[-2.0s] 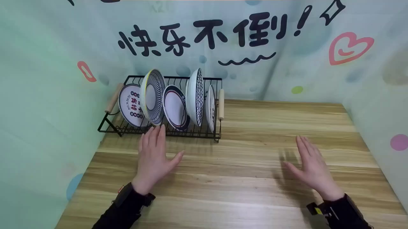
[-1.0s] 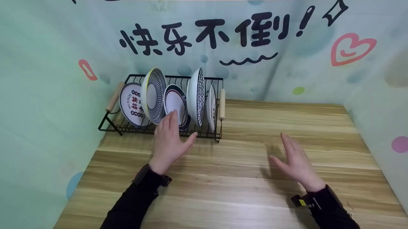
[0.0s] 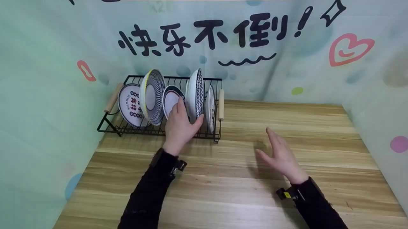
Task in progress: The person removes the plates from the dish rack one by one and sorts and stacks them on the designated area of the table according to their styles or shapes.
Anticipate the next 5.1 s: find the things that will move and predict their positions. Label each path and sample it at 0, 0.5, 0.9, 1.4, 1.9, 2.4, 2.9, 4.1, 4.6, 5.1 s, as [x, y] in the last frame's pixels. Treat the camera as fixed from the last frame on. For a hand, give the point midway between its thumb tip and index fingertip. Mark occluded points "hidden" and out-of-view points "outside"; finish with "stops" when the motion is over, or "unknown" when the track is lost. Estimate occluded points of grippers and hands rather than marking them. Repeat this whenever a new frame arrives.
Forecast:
white plate with black wavy border: [196, 97] [195, 95] [195, 95] [195, 95] [193, 96] [185, 86] [184, 83] [219, 109] [230, 117] [233, 120]
left hand: [190, 102] [190, 100] [192, 104] [191, 104] [183, 104] [173, 97] [168, 97] [197, 113] [205, 118] [209, 121]
right hand: [262, 135] [257, 132] [254, 130] [251, 128] [248, 128] [251, 124] [253, 122] [253, 120] [253, 121] [257, 127]

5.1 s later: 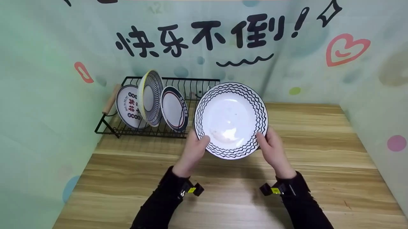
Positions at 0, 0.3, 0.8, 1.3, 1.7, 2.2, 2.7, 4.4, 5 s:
white plate with black wavy border: [231, 121] [234, 122] [243, 128] [256, 129] [268, 128] [283, 128] [293, 130] [310, 132] [311, 132]
left hand: [207, 122] [212, 124] [213, 125] [202, 126] [196, 125] [180, 125] [165, 123] [141, 113] [139, 110]
right hand: [255, 127] [258, 129] [270, 129] [281, 132] [291, 132] [303, 134] [315, 137] [330, 141] [330, 142]

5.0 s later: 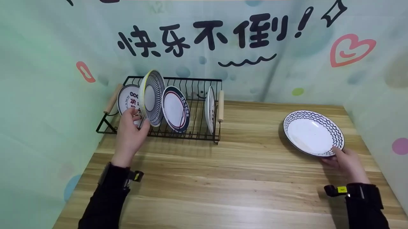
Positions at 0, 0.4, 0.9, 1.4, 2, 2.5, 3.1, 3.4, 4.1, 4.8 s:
left hand: [140, 110] [141, 108] [143, 107] [142, 103] [142, 100] [144, 99] [146, 100] [143, 102] [142, 103] [140, 103]

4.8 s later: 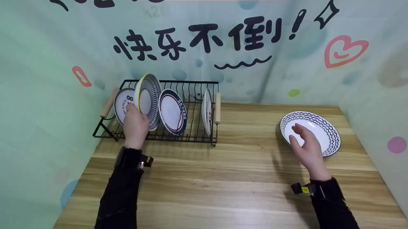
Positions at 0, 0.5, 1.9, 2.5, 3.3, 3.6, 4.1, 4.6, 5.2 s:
yellow-rimmed plate with blue stripes: [147, 102] [143, 104] [119, 97] [122, 94] [150, 98] [164, 100] [186, 107] [202, 113] [217, 122]
left hand: [136, 106] [130, 109] [108, 111] [109, 111] [132, 112] [145, 113] [164, 115] [179, 118] [194, 124]
right hand: [292, 126] [287, 127] [285, 127] [280, 125] [273, 124] [271, 124] [268, 123] [263, 123] [257, 123]

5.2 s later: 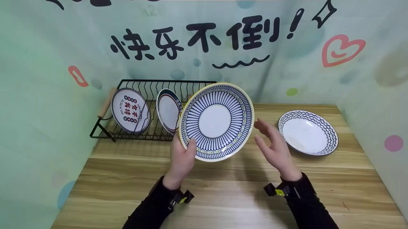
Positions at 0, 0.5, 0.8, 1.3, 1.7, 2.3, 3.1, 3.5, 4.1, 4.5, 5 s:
yellow-rimmed plate with blue stripes: [215, 122] [225, 127] [226, 128] [227, 129] [229, 130] [235, 131] [244, 132] [251, 130] [261, 132] [267, 132] [278, 131]
left hand: [192, 124] [198, 126] [201, 128] [201, 129] [204, 128] [214, 129] [211, 134] [205, 131] [193, 129] [181, 128] [172, 126]
right hand: [255, 123] [252, 126] [253, 128] [255, 130] [257, 131] [263, 131] [271, 130] [278, 130] [287, 132] [294, 135] [304, 136]

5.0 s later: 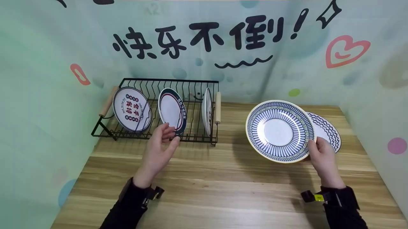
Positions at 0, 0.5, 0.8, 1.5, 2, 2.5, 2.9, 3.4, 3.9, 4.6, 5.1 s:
yellow-rimmed plate with blue stripes: [280, 132] [290, 131] [297, 131] [309, 132] [314, 132] [315, 134] [315, 135] [315, 137] [315, 137] [310, 133] [310, 133]
left hand: [173, 126] [164, 123] [159, 121] [153, 118] [150, 115] [146, 115] [140, 114] [134, 113] [129, 112] [119, 109] [118, 99]
right hand: [306, 137] [316, 137] [322, 138] [332, 140] [337, 142] [340, 143] [339, 144] [340, 143] [340, 145] [338, 144] [343, 139]

